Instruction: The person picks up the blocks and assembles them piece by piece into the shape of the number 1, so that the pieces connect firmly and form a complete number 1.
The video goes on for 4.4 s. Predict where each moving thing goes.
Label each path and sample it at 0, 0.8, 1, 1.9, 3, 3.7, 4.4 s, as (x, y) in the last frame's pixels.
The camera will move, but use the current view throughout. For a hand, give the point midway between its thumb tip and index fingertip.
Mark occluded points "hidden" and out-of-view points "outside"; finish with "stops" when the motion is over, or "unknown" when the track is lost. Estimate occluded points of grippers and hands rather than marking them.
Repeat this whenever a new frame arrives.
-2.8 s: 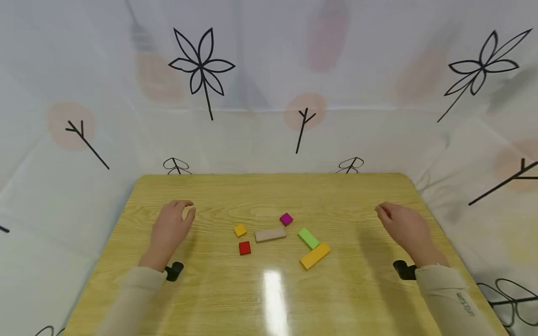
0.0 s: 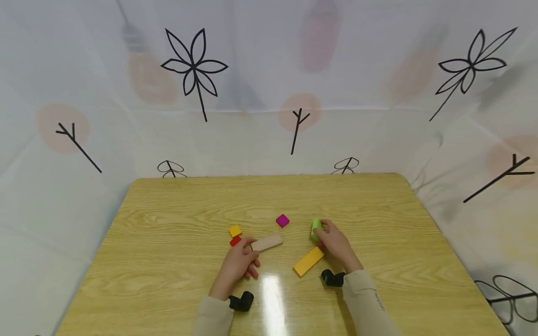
natural wood rectangular block: (266, 244) (267, 253) (267, 257) (267, 265) (268, 272) stops
light green rectangular block: (316, 230) (323, 222) (317, 229) (302, 239) (268, 248) (265, 254) (266, 254)
left hand: (265, 247) (264, 256) (264, 259) (264, 266) (267, 273) stops
right hand: (324, 225) (334, 219) (329, 225) (312, 235) (275, 244) (272, 249) (273, 251)

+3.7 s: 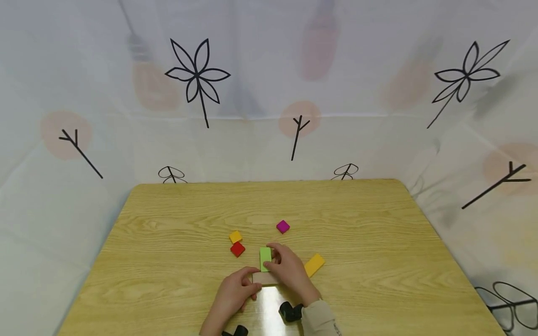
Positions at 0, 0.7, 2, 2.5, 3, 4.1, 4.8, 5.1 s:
right hand: (272, 255) (274, 256) (293, 247) (311, 249) (324, 251) (325, 255) (313, 254) (311, 254)

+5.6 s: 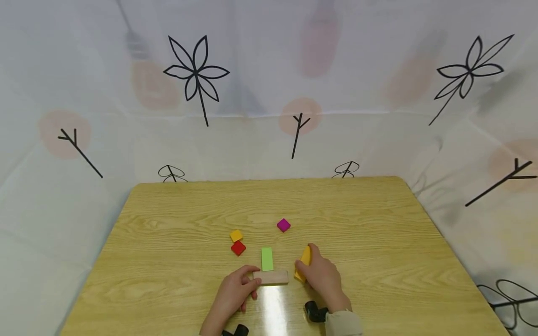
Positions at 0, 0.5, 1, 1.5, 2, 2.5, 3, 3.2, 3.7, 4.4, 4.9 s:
long yellow rectangular block: (303, 262) (303, 262) (302, 259) (300, 250) (302, 251) (304, 249) (295, 245) (290, 244) (285, 244) (278, 237) (273, 228)
right hand: (311, 254) (312, 254) (309, 252) (310, 243) (312, 241) (311, 238) (299, 234) (294, 233) (287, 235) (280, 229) (280, 219)

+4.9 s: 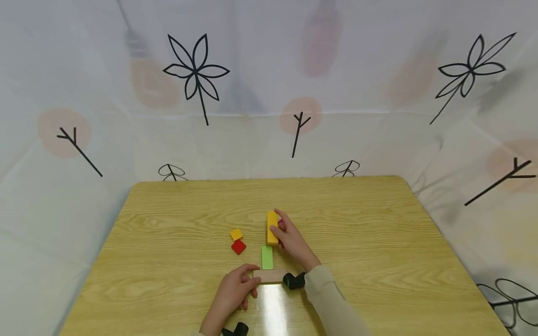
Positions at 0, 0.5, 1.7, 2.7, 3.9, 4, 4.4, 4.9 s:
long yellow rectangular block: (272, 228) (270, 225) (267, 231) (266, 232) (266, 235) stops
right hand: (280, 218) (279, 216) (272, 229) (270, 233) (270, 236) stops

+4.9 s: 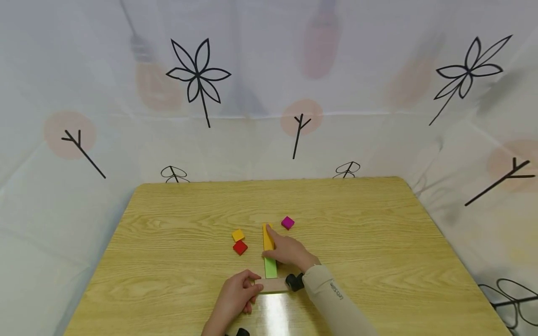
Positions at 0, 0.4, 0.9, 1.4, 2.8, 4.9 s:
right hand: (272, 240) (272, 240) (272, 240) (272, 240) (293, 232) unknown

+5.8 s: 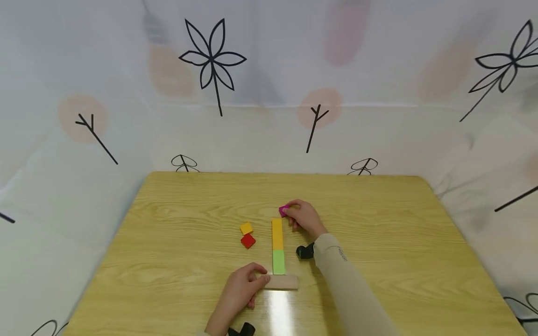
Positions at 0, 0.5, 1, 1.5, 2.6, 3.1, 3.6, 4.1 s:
left hand: (277, 278) (276, 279) (277, 279) (277, 280) (276, 280) (277, 279) (274, 276) (256, 256)

